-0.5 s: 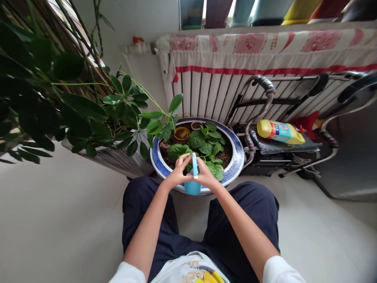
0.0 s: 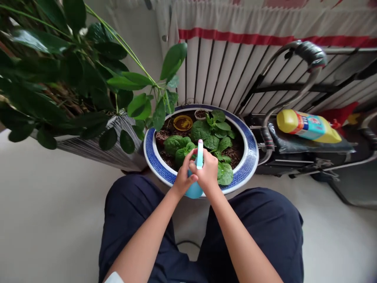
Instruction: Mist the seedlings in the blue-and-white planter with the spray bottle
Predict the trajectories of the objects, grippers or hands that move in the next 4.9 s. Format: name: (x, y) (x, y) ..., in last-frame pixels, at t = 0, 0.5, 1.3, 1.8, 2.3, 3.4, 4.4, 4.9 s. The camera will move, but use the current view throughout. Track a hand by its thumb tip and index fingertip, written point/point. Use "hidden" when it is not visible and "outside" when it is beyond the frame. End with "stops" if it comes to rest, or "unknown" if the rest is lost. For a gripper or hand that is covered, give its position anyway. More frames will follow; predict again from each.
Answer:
left hand: (196, 177)/(194, 150) (193, 171)/(193, 151) (194, 166)/(192, 157) (192, 169)/(191, 159) (194, 171)/(198, 164) (191, 172)/(198, 163) (193, 174)/(198, 170) (191, 175)/(198, 169)

